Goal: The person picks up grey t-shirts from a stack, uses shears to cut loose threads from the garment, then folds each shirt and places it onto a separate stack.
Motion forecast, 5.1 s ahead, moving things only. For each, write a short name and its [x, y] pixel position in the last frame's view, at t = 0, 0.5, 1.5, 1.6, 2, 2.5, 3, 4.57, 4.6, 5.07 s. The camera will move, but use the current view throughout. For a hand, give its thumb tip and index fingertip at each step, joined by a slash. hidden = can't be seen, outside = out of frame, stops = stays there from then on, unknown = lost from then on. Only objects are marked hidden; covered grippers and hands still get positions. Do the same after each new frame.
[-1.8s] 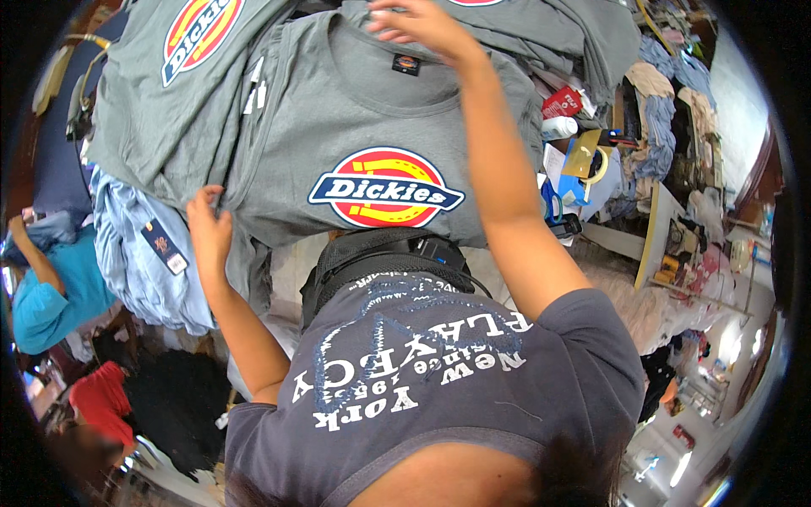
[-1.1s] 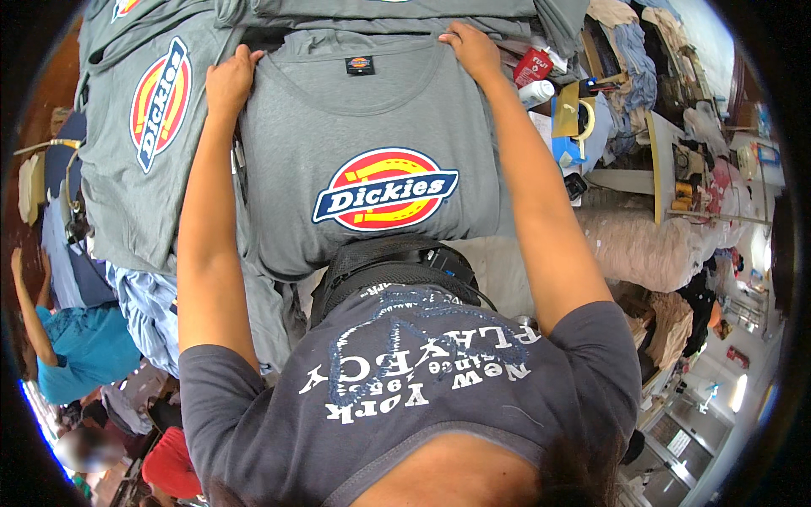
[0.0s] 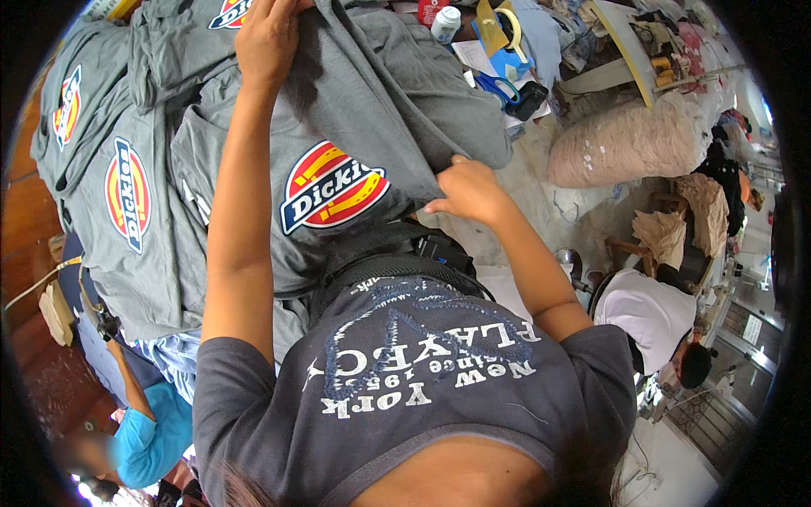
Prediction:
grey Dickies t-shirt: [332, 146] [349, 145] [345, 150] [342, 153] [340, 156] [338, 144] [332, 144] [323, 146] [324, 146] [301, 146]
left hand: [299, 5]/outside [345, 17]/[338, 13] [272, 92]/[282, 83] [270, 107]/[278, 100] [268, 111]/[271, 106] [312, 51]/[308, 41] [197, 120]/[187, 118] [151, 115]/[154, 120] [150, 117]/[152, 121] [73, 153]/[73, 146]
right hand: [436, 218]/[450, 190] [468, 165]/[474, 163] [469, 176]/[475, 161] [469, 177]/[477, 162] [468, 175]/[480, 163] [479, 147]/[485, 151] [402, 50]/[409, 30] outside outside outside

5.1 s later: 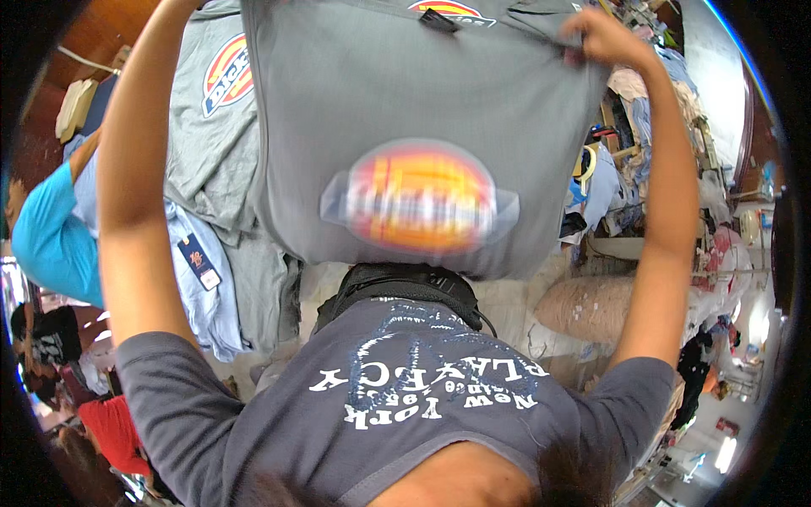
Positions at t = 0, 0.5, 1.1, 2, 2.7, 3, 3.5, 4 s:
grey Dickies t-shirt: [412, 146] [466, 27] [406, 163] [411, 152] [418, 138] [422, 134] [405, 198] [408, 173]
left hand: outside [168, 74]/[171, 50] [303, 239]/[313, 233] [280, 168]/[287, 149] [306, 102]/[291, 90] [237, 163]/[225, 140] [263, 197]/[258, 191] [292, 82]/[279, 92]
right hand: [597, 31]/[592, 26] [672, 100]/[671, 81] [492, 255]/[490, 247] [521, 197]/[523, 179] [545, 149]/[547, 136] [583, 210]/[581, 196] [549, 231]/[544, 233] [525, 113]/[534, 116]

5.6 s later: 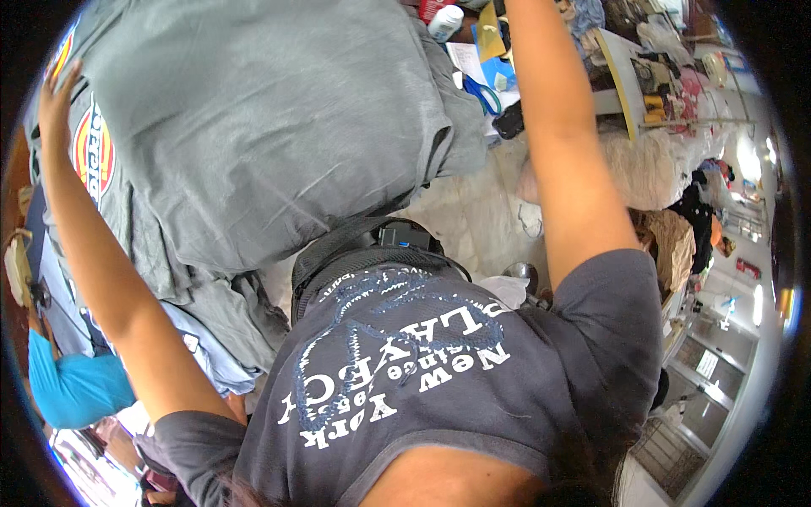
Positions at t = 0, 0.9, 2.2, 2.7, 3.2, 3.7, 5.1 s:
grey Dickies t-shirt: [272, 114] [293, 113] [248, 225] [223, 153] [74, 252] hidden [96, 224]
grey Dickies t-shirt: hidden hidden hidden [326, 171] [326, 171] [326, 171] [308, 115]
black phone: [509, 122] [490, 62] hidden hidden hidden hidden hidden
left hand: [89, 64]/[76, 58] [209, 250]/[192, 248] [78, 281]/[83, 261] [129, 211]/[105, 190] unknown
right hand: outside [491, 51]/[502, 37] [551, 43]/[526, 33] [474, 48]/[462, 11] unknown

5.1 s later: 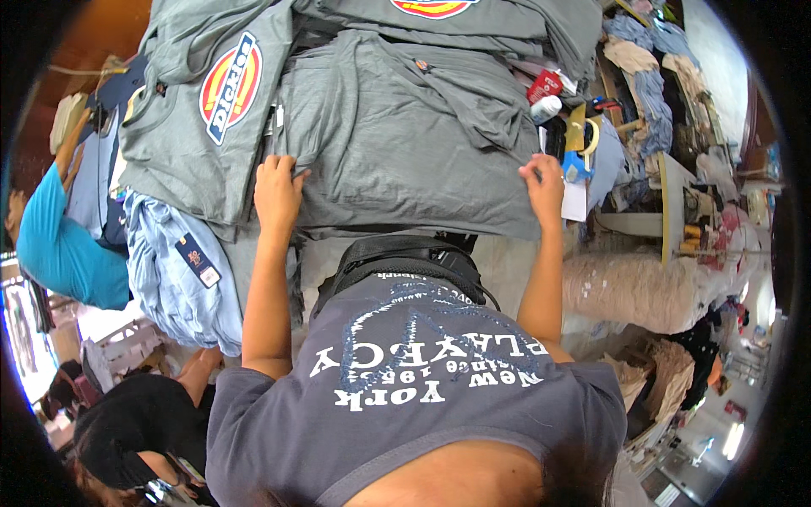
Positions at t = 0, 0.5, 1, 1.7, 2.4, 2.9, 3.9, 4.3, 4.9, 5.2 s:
grey Dickies t-shirt: [408, 139] [393, 166] [396, 153] [398, 141] [400, 136] [409, 109] [411, 94] [406, 93] stops
blue-handled scissors: hidden hidden hidden [548, 174] [548, 174] [548, 174] [545, 167] [547, 177] [487, 160] [474, 147]
left hand: [305, 172]/[288, 164] [154, 193]/[142, 184] outside [261, 197]/[264, 197] [215, 151]/[216, 145] [344, 142]/[346, 118] [413, 138]/[409, 132] [401, 123]/[396, 124] [403, 122]/[399, 125] [409, 119]/[402, 119]
right hand: [531, 167]/[538, 166] [647, 180]/[646, 182] [603, 3]/[602, 3] [520, 224]/[545, 209] [539, 204]/[546, 201] [488, 153]/[498, 134] [542, 184]/[548, 170] [547, 194]/[553, 173] [505, 176]/[493, 151] [494, 162]/[481, 139]

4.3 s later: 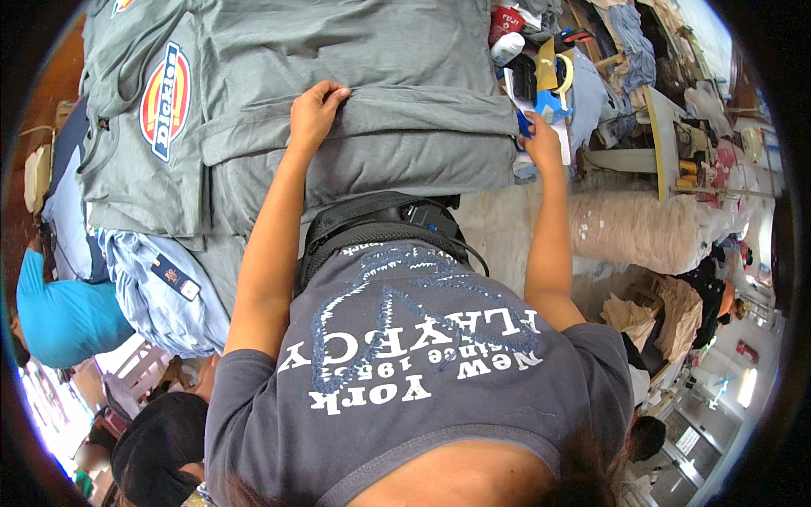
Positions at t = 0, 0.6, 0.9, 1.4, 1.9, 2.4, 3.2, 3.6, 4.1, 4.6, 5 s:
blue-handled scissors: [522, 120] [444, 114] [426, 102] [433, 100] [424, 98] [404, 99] [389, 101] [393, 102] [426, 101] [401, 112] [427, 110]
left hand: [347, 90]/[343, 92] [349, 89]/[347, 92] [353, 84]/[348, 85] [352, 83]/[347, 85] [355, 84]/[350, 83] [356, 85]/[349, 84] [353, 80]/[347, 79] [352, 78]/[347, 77] [341, 110]/[340, 98] [331, 101]/[333, 101] [318, 85]/[321, 80]
right hand: [525, 138]/[529, 116] [470, 127]/[453, 102] [456, 114]/[437, 91] [458, 119]/[442, 92] [450, 112]/[434, 88] [431, 110]/[414, 86] [416, 116]/[403, 90] [418, 119]/[405, 90] [439, 123]/[433, 97] [420, 128]/[412, 101] [440, 128]/[439, 100]

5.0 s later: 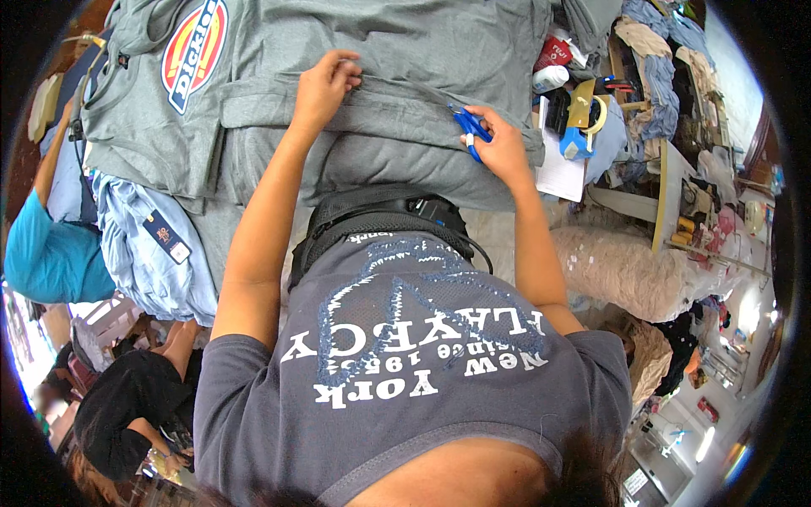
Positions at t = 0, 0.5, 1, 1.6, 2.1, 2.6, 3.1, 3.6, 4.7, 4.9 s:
grey Dickies t-shirt: [383, 56] [382, 54] [382, 55] [382, 56] [381, 57] [379, 54] [379, 57] [385, 74] [386, 83] [386, 83]
blue-handled scissors: [463, 120] [453, 126] [435, 113] [453, 116] [457, 120] [463, 116] [460, 104] [462, 143] [453, 165] [450, 164]
left hand: [359, 68]/[362, 64] [378, 87]/[377, 86] [382, 87]/[384, 84] [355, 104]/[359, 90] [364, 96]/[361, 87] [300, 55]/[305, 53] [322, 98]/[328, 86] [355, 167]/[352, 146] [382, 158]/[376, 151] [377, 159]/[373, 152]
right hand: [468, 140]/[473, 112] [468, 147]/[467, 118] [451, 135]/[447, 103] [457, 136]/[462, 108] [468, 142]/[470, 116] [463, 136]/[471, 111] [477, 120]/[477, 95] [471, 167]/[476, 141] [481, 187]/[466, 160] [476, 185]/[461, 158]

